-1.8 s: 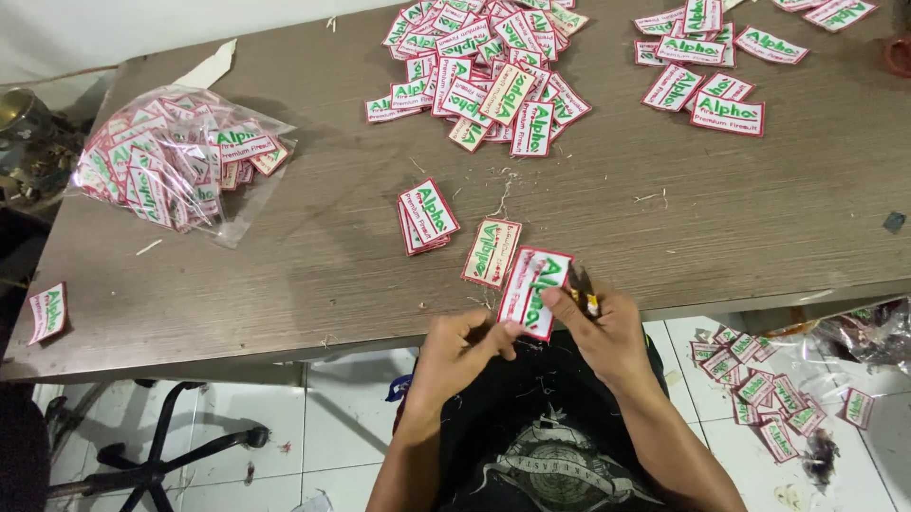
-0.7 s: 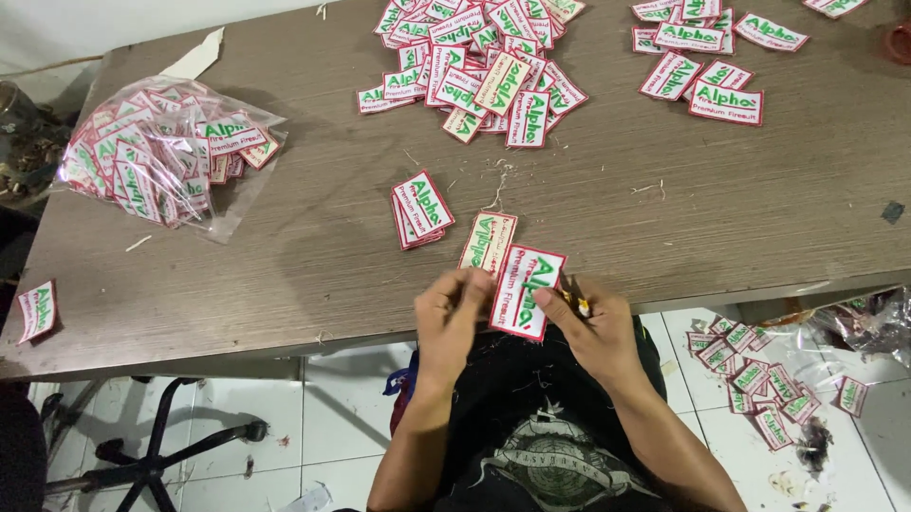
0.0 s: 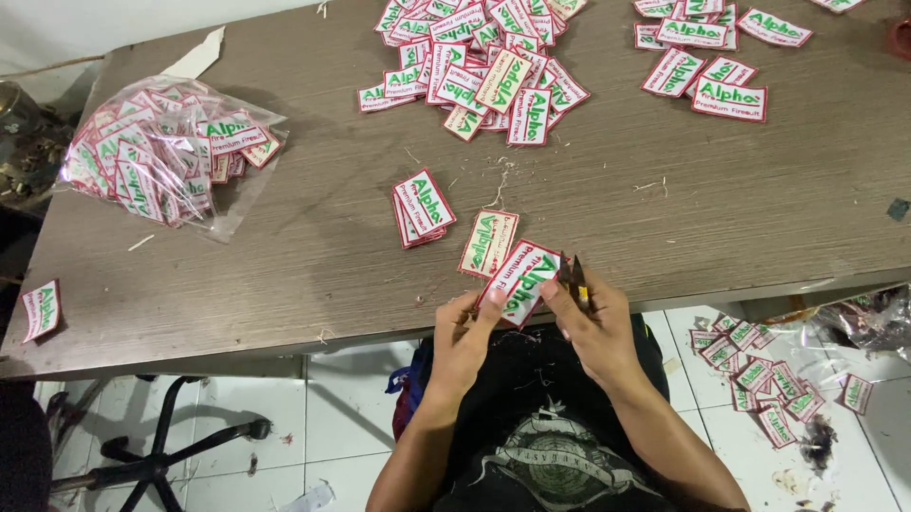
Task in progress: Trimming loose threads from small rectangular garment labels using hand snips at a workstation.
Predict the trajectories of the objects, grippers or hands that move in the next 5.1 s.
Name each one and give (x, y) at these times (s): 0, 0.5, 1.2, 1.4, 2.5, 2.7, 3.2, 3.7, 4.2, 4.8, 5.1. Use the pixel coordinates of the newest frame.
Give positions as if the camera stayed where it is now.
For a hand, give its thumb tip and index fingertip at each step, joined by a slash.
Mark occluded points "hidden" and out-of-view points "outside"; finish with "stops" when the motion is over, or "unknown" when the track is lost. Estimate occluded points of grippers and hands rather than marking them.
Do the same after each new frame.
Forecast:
red-bordered Alpha garment label: (521, 282) (517, 287) (526, 277) (539, 279) (500, 332) (500, 333) (517, 309) (520, 309) (533, 315) (513, 334) (517, 344)
yellow-handled thread snips: (575, 282) (572, 285) (580, 282) (592, 276) (550, 313) (548, 312) (549, 305) (558, 314) (565, 304) (554, 312) (574, 318)
left hand: (518, 285)/(519, 322) (452, 270)/(473, 271) (524, 315)/(524, 316) (560, 380)/(556, 382) (502, 308)/(497, 342) (499, 309)/(494, 341) (531, 312)/(531, 308) (526, 309)/(519, 290) (469, 302)/(459, 274) (500, 303)/(510, 291) (511, 314)/(521, 310)
right hand: (538, 277)/(549, 300) (545, 287)/(551, 296) (543, 270)/(553, 291) (556, 270)/(563, 283) (533, 319)/(552, 299) (535, 320)/(548, 308) (540, 315)/(558, 301) (532, 323)/(551, 292) (542, 307)/(554, 299) (538, 320)/(558, 309) (544, 316)/(554, 312)

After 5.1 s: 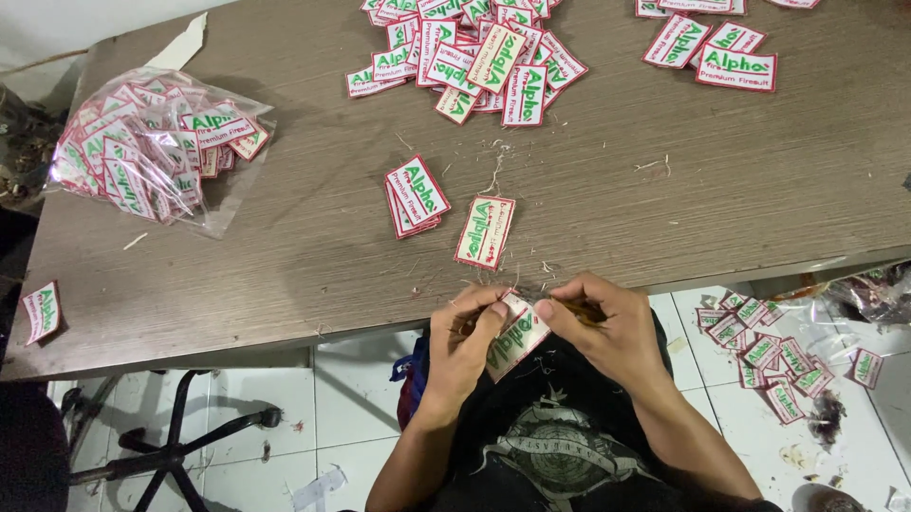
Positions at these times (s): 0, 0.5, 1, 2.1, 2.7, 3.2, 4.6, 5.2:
red-bordered Alpha garment label: (514, 336) (519, 328) (510, 317) (514, 317) (521, 325) (537, 296) (523, 306) (536, 317)
yellow-handled thread snips: (572, 307) (589, 281) (584, 268) (550, 302) (581, 292) (597, 276) (585, 289) (593, 296)
left hand: (507, 305)/(517, 301) (501, 296)/(513, 288) (488, 296)/(494, 288) (498, 302)/(496, 287) (502, 296)/(506, 285) (520, 308)/(528, 294) (504, 320)/(498, 264) (530, 320)/(526, 299)
right hand: (541, 305)/(552, 301) (557, 300)/(567, 281) (601, 266)/(582, 272) (540, 306)/(556, 288) (555, 297)/(571, 279) (562, 273)/(564, 285) (564, 302)/(580, 276) (554, 304)/(561, 304)

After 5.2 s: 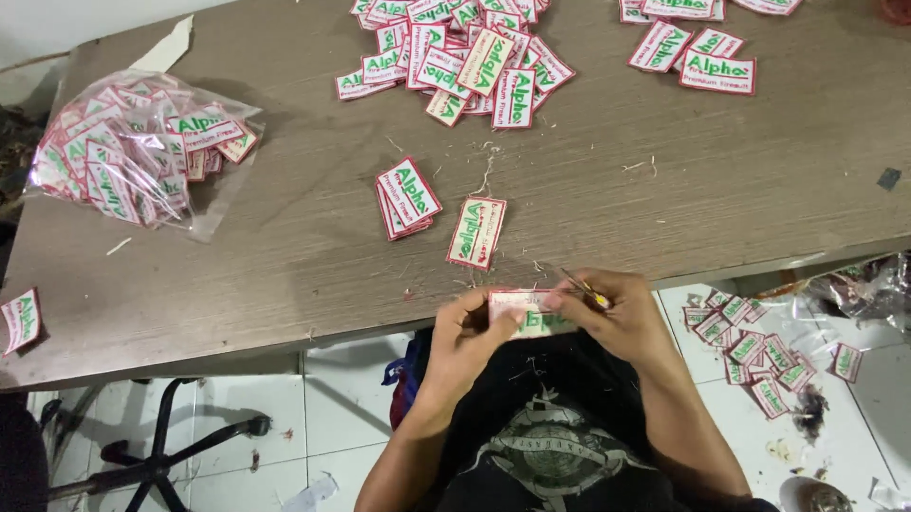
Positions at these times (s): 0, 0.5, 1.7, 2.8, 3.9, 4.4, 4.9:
red-bordered Alpha garment label: (531, 313) (532, 319) (532, 327) (523, 292) (531, 324) (528, 315) (538, 301)
yellow-handled thread snips: (587, 292) (576, 303) (581, 306) (572, 307) (566, 305) (564, 311) (581, 301)
left hand: (525, 316)/(521, 296) (515, 303)/(514, 295) (517, 307)/(519, 300) (505, 295)/(504, 283) (523, 306)/(521, 293) (532, 309)/(515, 279) (544, 350)/(544, 307)
right hand: (549, 300)/(555, 300) (553, 306)/(554, 313) (545, 302)/(555, 320) (556, 312)/(575, 297) (549, 308)/(566, 304) (539, 320)/(547, 313) (541, 292)/(552, 310)

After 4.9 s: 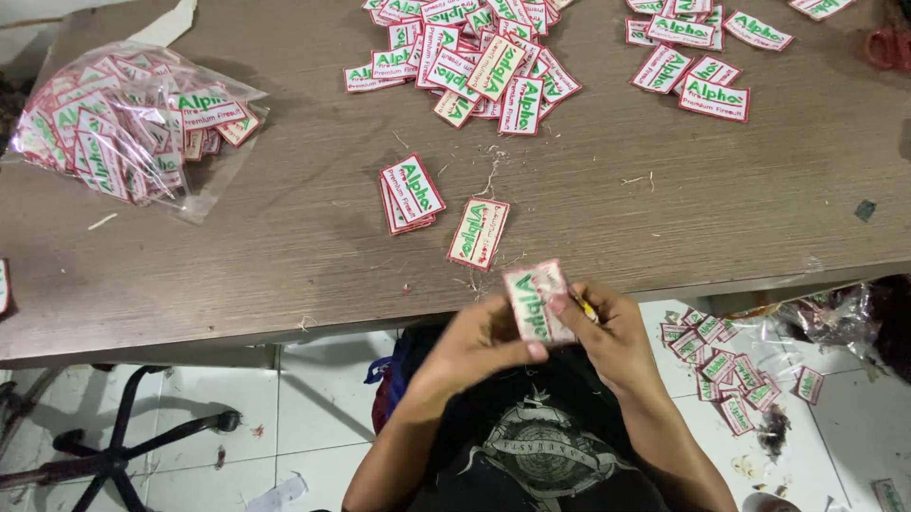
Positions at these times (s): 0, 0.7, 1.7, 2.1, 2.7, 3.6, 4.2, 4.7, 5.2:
red-bordered Alpha garment label: (541, 303) (568, 284) (533, 300) (531, 329) (536, 337) (556, 297) (522, 277) (523, 284) (522, 289)
yellow-handled thread snips: (584, 306) (612, 287) (617, 296) (591, 296) (594, 310) (620, 282) (568, 306) (563, 311) (559, 317)
left hand: (546, 351)/(545, 310) (492, 303)/(524, 352) (523, 310)/(530, 319) (526, 301)/(527, 319) (542, 301)/(537, 325) (547, 345)/(544, 315) (518, 301)/(519, 308) (512, 310)/(515, 315) (513, 316)/(514, 321)
right hand: (545, 294)/(555, 313) (582, 283)/(586, 301) (574, 291)/(575, 262) (594, 290)/(564, 283) (573, 304)/(577, 331) (576, 268)/(580, 300) (549, 312)/(573, 298) (546, 315)/(567, 304) (547, 324)/(565, 318)

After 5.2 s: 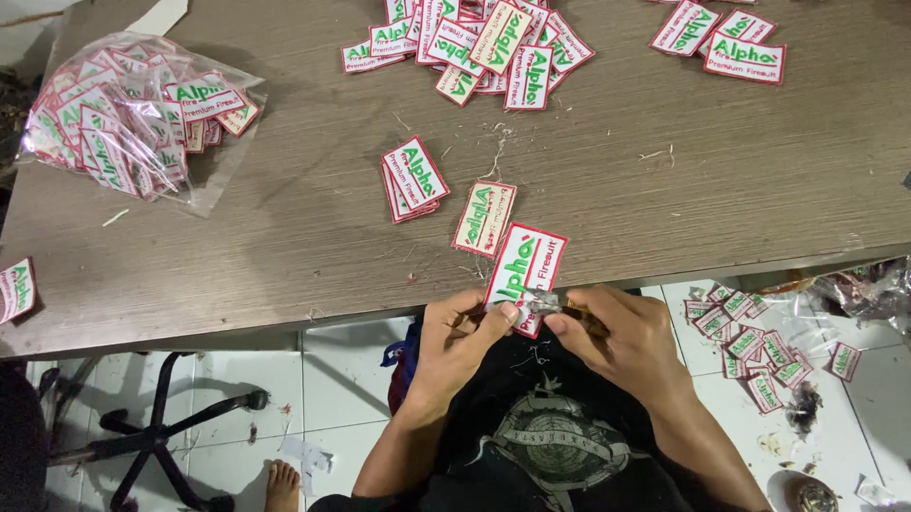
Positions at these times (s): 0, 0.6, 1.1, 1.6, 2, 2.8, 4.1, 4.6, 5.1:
red-bordered Alpha garment label: (524, 279) (530, 278) (542, 287) (543, 275) (546, 281) (543, 279) (553, 294) (525, 326) (527, 331)
yellow-handled thread snips: (564, 307) (571, 304) (589, 305) (576, 303) (574, 298) (606, 306) (610, 299) (581, 305) (584, 309)
left hand: (514, 307)/(516, 313) (516, 305)/(518, 310) (495, 269)/(513, 263) (522, 291)/(530, 290) (522, 293)/(530, 293) (538, 306)/(539, 301) (541, 316)/(542, 309) (537, 302)/(532, 314) (535, 314)/(531, 326)
right hand: (551, 315)/(571, 308) (564, 307)/(580, 310) (558, 292)/(565, 319) (560, 316)/(587, 303) (567, 309)/(585, 310) (560, 305)/(589, 307) (577, 298)/(579, 307) (568, 311)/(590, 293) (571, 312)/(590, 304)

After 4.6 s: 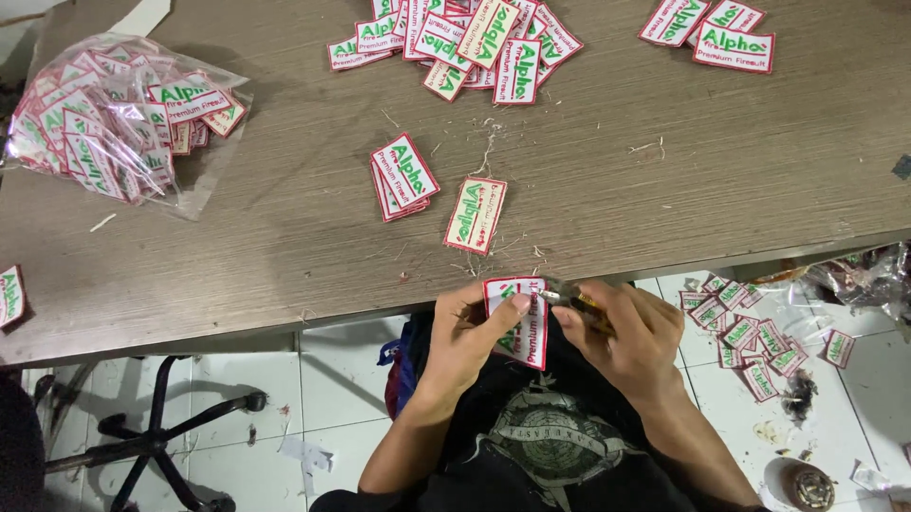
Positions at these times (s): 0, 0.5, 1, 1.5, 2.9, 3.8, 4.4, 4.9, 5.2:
red-bordered Alpha garment label: (517, 323) (519, 328) (520, 314) (538, 291) (510, 266) (517, 266) (556, 248) (546, 255) (542, 257)
yellow-handled thread snips: (572, 300) (575, 304) (575, 308) (599, 290) (570, 309) (610, 295) (628, 290) (621, 287) (619, 284)
left hand: (528, 299)/(523, 311) (527, 310)/(523, 322) (527, 291)/(521, 315) (557, 387)/(551, 357) (524, 307)/(526, 317) (537, 307)/(539, 317) (523, 302)/(531, 314) (518, 297)/(526, 294) (527, 307)/(532, 308)
right hand: (560, 306)/(581, 288) (562, 307)/(582, 299) (551, 306)/(555, 318) (566, 288)/(565, 299) (561, 315)/(568, 296) (575, 282)/(569, 287) (584, 277)/(581, 282) (572, 277)/(571, 284) (570, 275)/(569, 283)

